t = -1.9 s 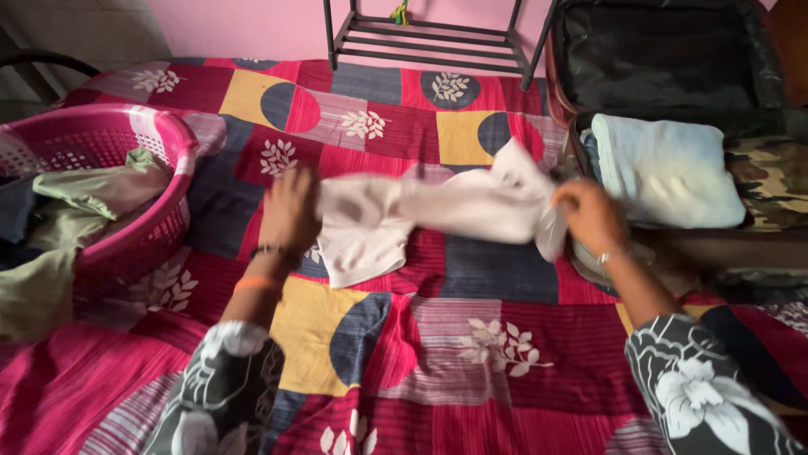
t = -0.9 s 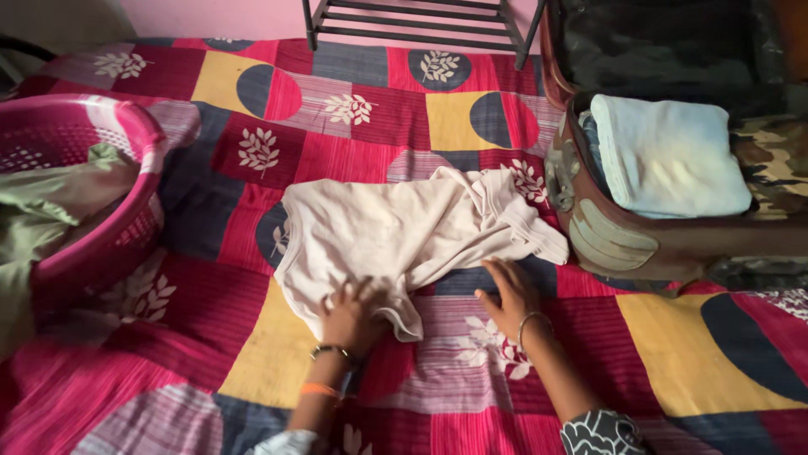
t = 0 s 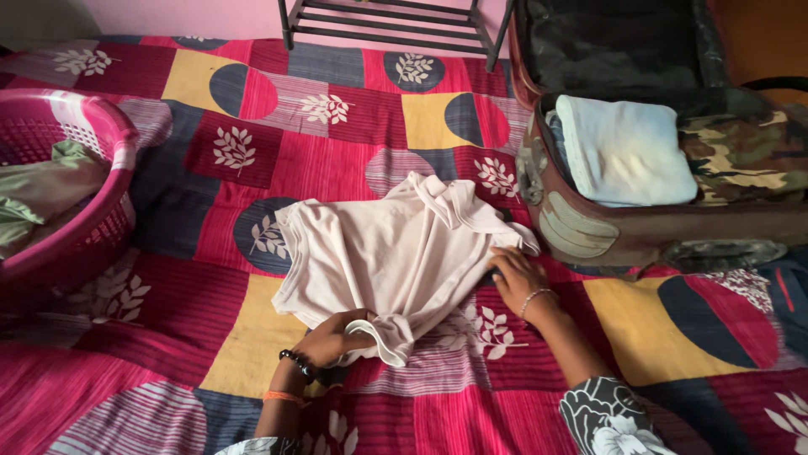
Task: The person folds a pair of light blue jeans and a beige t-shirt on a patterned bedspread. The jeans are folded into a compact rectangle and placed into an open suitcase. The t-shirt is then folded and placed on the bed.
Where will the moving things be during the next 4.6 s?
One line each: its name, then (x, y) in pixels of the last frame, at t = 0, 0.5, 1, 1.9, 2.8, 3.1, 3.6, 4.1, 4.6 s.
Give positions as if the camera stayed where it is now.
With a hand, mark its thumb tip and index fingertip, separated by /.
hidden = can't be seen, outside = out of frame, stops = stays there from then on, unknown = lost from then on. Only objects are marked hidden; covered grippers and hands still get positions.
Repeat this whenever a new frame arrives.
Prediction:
beige t-shirt: (398, 257) (388, 256) (417, 284) (425, 332) (389, 231) (389, 237) (386, 234) (386, 239) (386, 265)
left hand: (374, 343)/(380, 331) (371, 342)/(378, 328) (385, 379)/(396, 354) (337, 283)/(312, 258) (347, 258)/(315, 229) (344, 267)/(316, 238) (286, 304)/(248, 290) (260, 311)/(236, 290) (200, 343)/(174, 315)
right hand: (495, 276)/(491, 264) (464, 257)/(470, 236) (594, 282)/(581, 269) (435, 274)/(440, 235) (428, 250)/(437, 217) (433, 256)/(443, 225) (530, 296)/(545, 262) (573, 277)/(562, 271) (603, 324)/(584, 317)

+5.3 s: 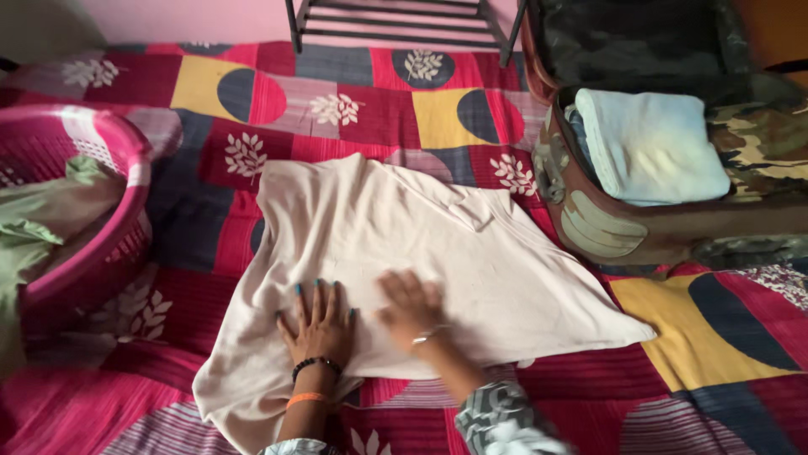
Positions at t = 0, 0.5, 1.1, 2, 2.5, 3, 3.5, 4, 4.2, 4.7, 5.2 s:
beige t-shirt: (404, 268) (408, 277) (404, 273) (401, 255) (401, 239) (391, 224) (398, 233) (384, 220) (385, 227) (390, 233) (386, 223)
left hand: (352, 312)/(335, 282) (353, 311)/(334, 281) (369, 280)/(349, 246) (365, 287)/(344, 255) (261, 183)/(258, 187) (261, 174)/(264, 173) (322, 187)/(298, 170) (293, 161)/(267, 133) (310, 167)/(286, 144) (312, 173)/(297, 157) (320, 166)/(298, 144)
right hand: (378, 309)/(383, 276) (578, 293)/(590, 267) (451, 255)/(443, 232) (487, 175)/(491, 158) (490, 175)/(499, 153) (510, 159)/(504, 144) (456, 188)/(445, 177) (463, 161)/(479, 131) (473, 161)/(480, 137) (508, 151)/(506, 138) (455, 171)/(454, 143)

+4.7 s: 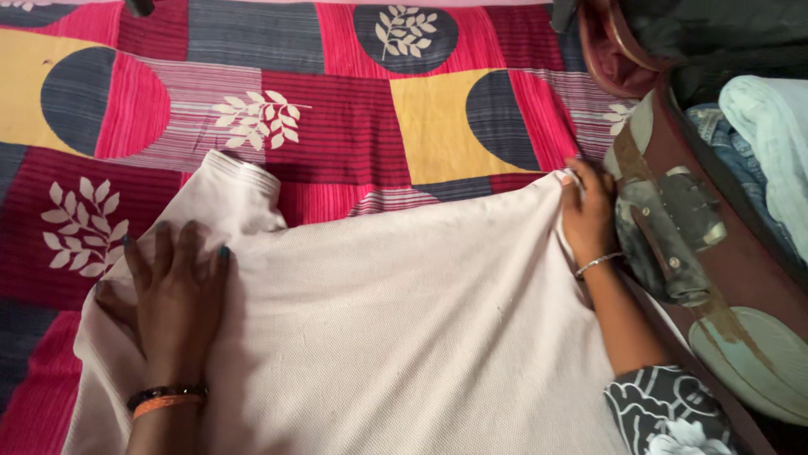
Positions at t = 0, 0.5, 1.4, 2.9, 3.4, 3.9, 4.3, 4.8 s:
beige t-shirt: (379, 354) (371, 352) (383, 403) outside outside outside (412, 384) (394, 390)
left hand: (225, 254)/(194, 223) (234, 253)/(184, 210) (355, 433)/(323, 345) outside outside outside outside outside
right hand: (566, 182)/(565, 161) (483, 227)/(482, 179) (430, 407)/(422, 336) outside outside outside (721, 399)/(724, 378) (714, 407)/(731, 373)

